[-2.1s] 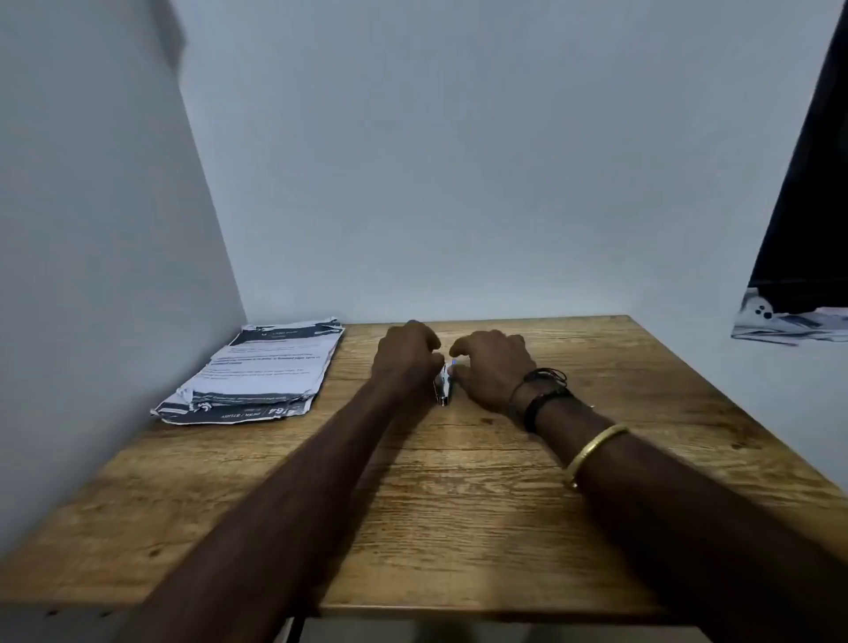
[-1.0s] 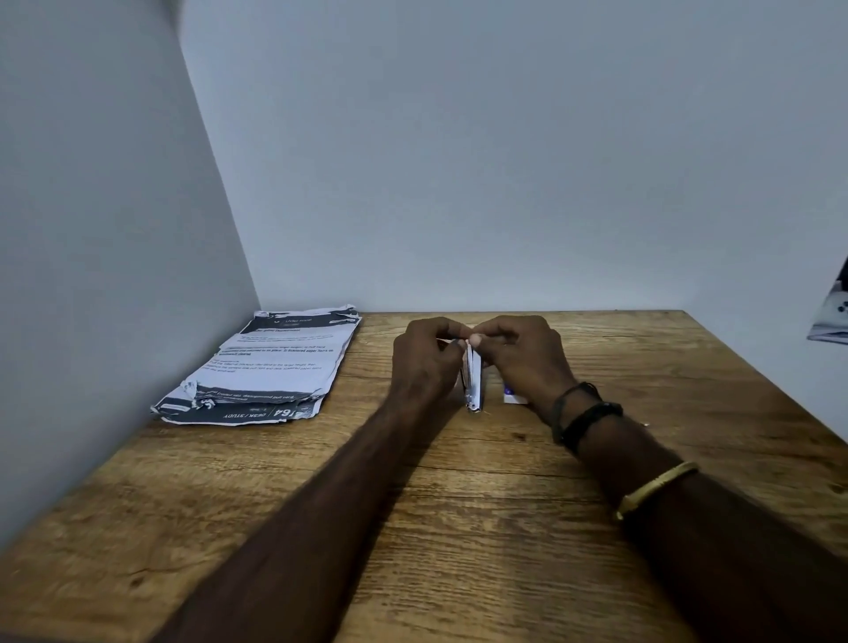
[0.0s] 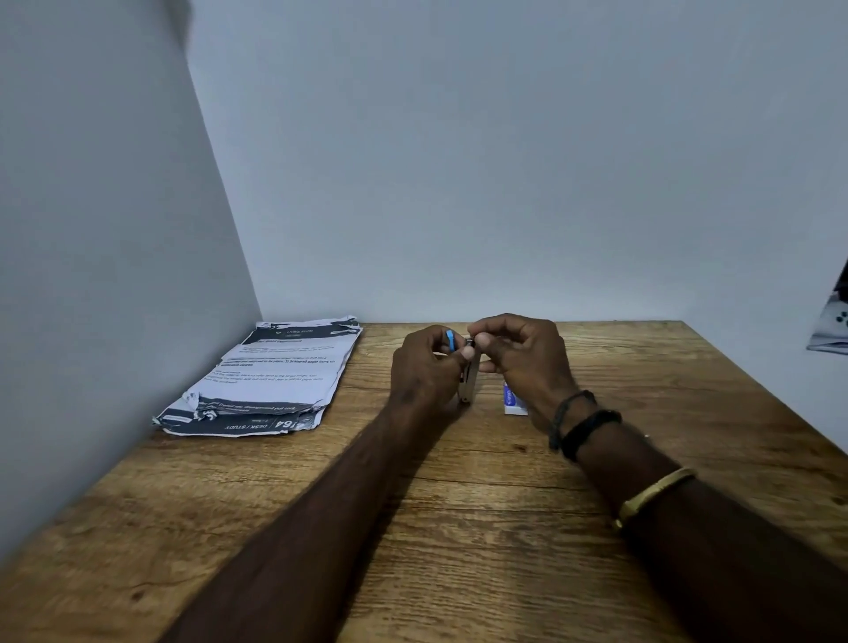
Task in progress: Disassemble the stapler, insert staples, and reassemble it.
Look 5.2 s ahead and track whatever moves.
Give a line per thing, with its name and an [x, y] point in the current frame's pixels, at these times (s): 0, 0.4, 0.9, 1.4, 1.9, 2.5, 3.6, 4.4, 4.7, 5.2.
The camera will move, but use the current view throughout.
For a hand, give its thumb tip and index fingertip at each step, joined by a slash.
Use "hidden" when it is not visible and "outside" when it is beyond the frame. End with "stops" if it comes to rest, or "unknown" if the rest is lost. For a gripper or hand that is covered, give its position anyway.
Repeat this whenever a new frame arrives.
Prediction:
metal stapler with blue tips: [466, 367] [458, 349] [442, 369] [445, 363] [458, 371] [458, 376] [456, 358] [451, 360] [452, 361] [454, 367]
left hand: [469, 346]/[467, 349] [420, 325]/[427, 328] [427, 337]/[434, 331] [448, 342]/[463, 349] [475, 350]/[477, 370] [465, 354]/[473, 377] [472, 364]/[465, 363] [472, 369]/[460, 369] [474, 370]/[464, 370] [474, 376]/[464, 374]
right hand: [481, 339]/[473, 331] [515, 332]/[513, 327] [452, 394]/[456, 375] [482, 353]/[480, 352] [477, 352]/[485, 347] [482, 357]/[488, 349] [505, 340]/[496, 336] [507, 352]/[488, 346] [504, 361]/[491, 354] [491, 356]/[480, 361]

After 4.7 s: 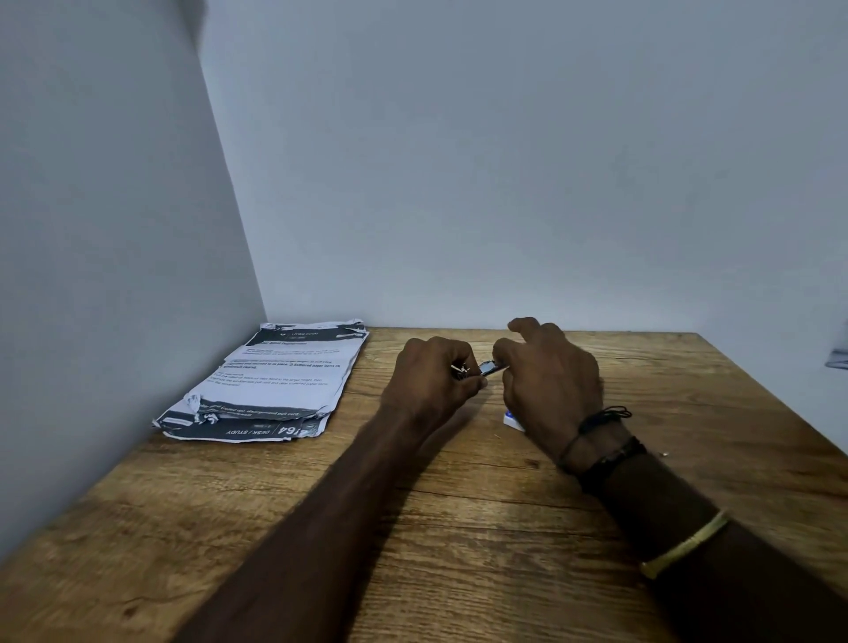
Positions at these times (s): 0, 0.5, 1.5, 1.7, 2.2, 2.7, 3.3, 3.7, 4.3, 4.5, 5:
metal stapler with blue tips: [466, 373] [473, 383] [466, 378] [467, 388] [467, 400] [459, 409] stops
small blue and white staple box: [511, 419] [511, 419] [511, 419] [511, 419] [511, 419] [515, 421] [507, 351] [485, 344] [482, 352] [478, 353] [472, 354]
strip of staples: [488, 367] [487, 375] [495, 380] [486, 408] stops
left hand: [486, 381]/[475, 381] [485, 387]/[475, 385] [470, 383]/[454, 384] [465, 391]/[451, 388] [472, 400]/[457, 396] [479, 378]/[469, 365] [480, 351]/[481, 354] [480, 349]/[460, 346] [459, 348]/[461, 356] [456, 348]/[459, 357] [451, 347]/[457, 359]
right hand: [517, 373]/[504, 364] [504, 366]/[492, 372] [490, 368]/[499, 376] [478, 399]/[494, 403] [496, 386]/[505, 395] [505, 417]/[514, 396] [512, 349]/[514, 339] [504, 356]/[501, 331] [508, 353]/[502, 344] [507, 350]/[502, 354] [503, 362]/[491, 355]

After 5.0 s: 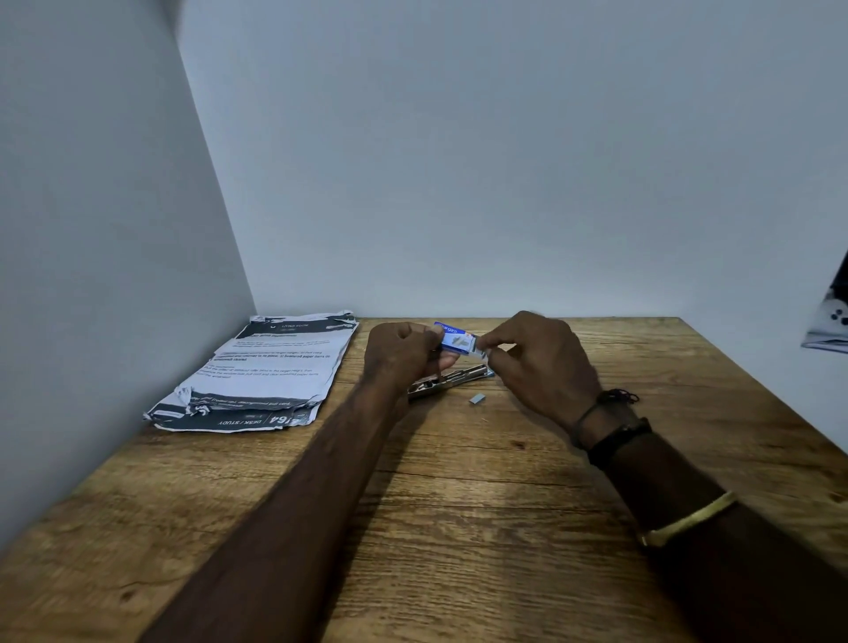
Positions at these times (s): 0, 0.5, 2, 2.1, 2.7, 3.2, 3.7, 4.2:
strip of staples: [477, 398] [477, 398] hidden [470, 398] [487, 352] [485, 350] [485, 350] hidden
right hand: [490, 347]/[477, 341] [484, 347]/[485, 353] [466, 387]/[493, 389] [468, 388]/[486, 390] [490, 332]/[492, 335] [491, 337]/[493, 341] stops

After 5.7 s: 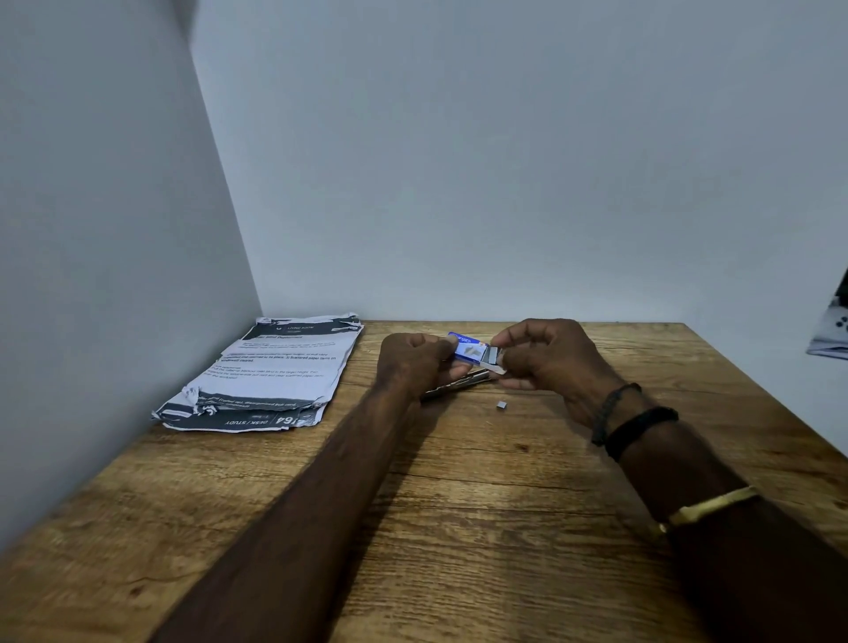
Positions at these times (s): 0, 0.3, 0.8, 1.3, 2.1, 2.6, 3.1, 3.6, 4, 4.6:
small blue and white staple box: [474, 350] [474, 350] [476, 350] [476, 350] [473, 348] [478, 345] [480, 347] [527, 383] [521, 394] [526, 394]
left hand: [458, 348]/[455, 354] [456, 347]/[454, 354] [460, 345]/[459, 354] [462, 348]/[456, 349] [458, 343]/[455, 350] [468, 338]/[469, 339] [469, 342]/[470, 342] [453, 340]/[459, 335] [474, 385]/[449, 352] [458, 383]/[449, 373]
right hand: [499, 363]/[494, 351] [497, 360]/[496, 351] [501, 340]/[499, 342] [499, 346]/[498, 349] [495, 353]/[499, 339] [490, 354]/[498, 341] [477, 359]/[493, 343] [542, 386]/[541, 381] [528, 393]/[527, 379] [491, 392]/[499, 390]

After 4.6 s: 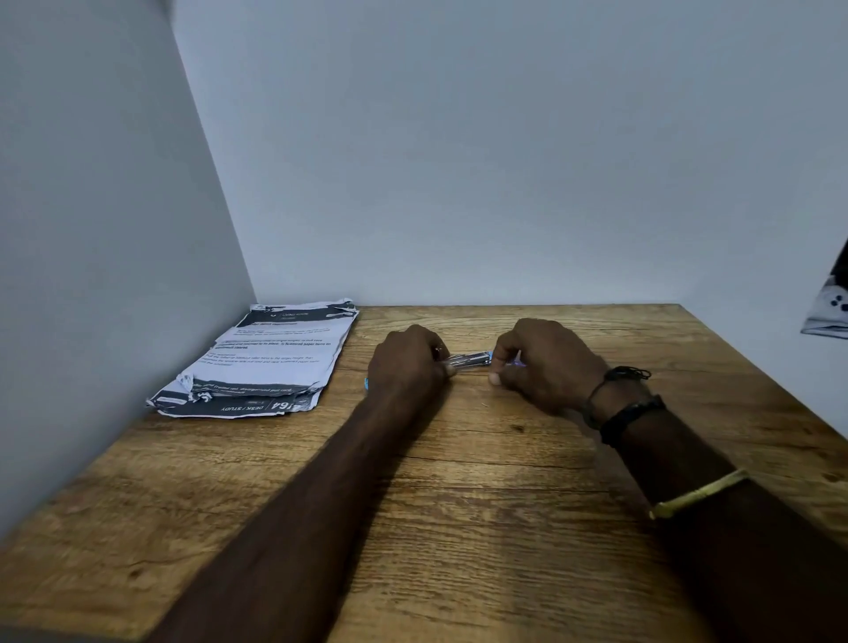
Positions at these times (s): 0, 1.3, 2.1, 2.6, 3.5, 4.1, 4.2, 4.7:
metal stapler with blue tips: [450, 363] [460, 347] [462, 341] [471, 343] [477, 346] [448, 359] [452, 360] [472, 322]
short strip of staples: [493, 378] [482, 345] hidden hidden hidden hidden hidden hidden
left hand: [454, 366]/[445, 356] [474, 352]/[474, 338] [467, 343]/[464, 333] [475, 342]/[480, 324] [475, 342]/[475, 357] [443, 334]/[448, 335] [448, 338]/[452, 334] [479, 301]/[485, 335]
right hand: [487, 374]/[495, 372] [488, 344]/[490, 330] [504, 335]/[505, 332] [509, 332]/[507, 332] [507, 341]/[504, 327] [460, 392]/[449, 341] [459, 386]/[451, 348] [471, 343]/[492, 296]

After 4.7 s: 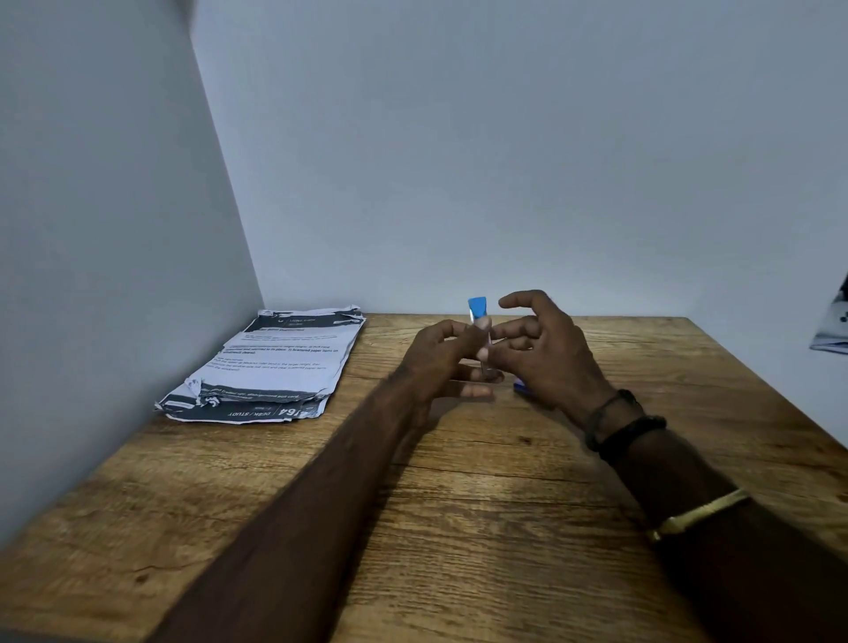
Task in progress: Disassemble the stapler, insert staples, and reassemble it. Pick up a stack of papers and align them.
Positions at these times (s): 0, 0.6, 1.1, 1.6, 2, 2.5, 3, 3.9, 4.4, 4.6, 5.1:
metal stapler with blue tips: [481, 334] [485, 338] [463, 351] [421, 384] [443, 377] [443, 377] [443, 377] [443, 377] hidden hidden hidden
bundle of printed paper sheets: [273, 361] [273, 361] [273, 361] [273, 361] [273, 361] [269, 356] [272, 338] [371, 305] [485, 364] [497, 386] [490, 366]
left hand: [486, 311]/[491, 345] [492, 328]/[491, 342] [484, 362]/[500, 355] [434, 339]/[439, 351] [357, 313]/[372, 320] [326, 325]/[329, 325] [311, 313]/[313, 311] [397, 292]/[396, 282] [490, 341]/[492, 322] [496, 338]/[503, 321] [503, 323]/[494, 327]
right hand: [478, 353]/[499, 307] [485, 358]/[505, 308] [481, 372]/[475, 337] [458, 389]/[456, 371] [371, 340]/[364, 345] [346, 324]/[353, 328] [333, 327]/[328, 329] [432, 305]/[440, 307] [528, 325]/[532, 307] [532, 361]/[526, 340] [534, 320]/[531, 322]

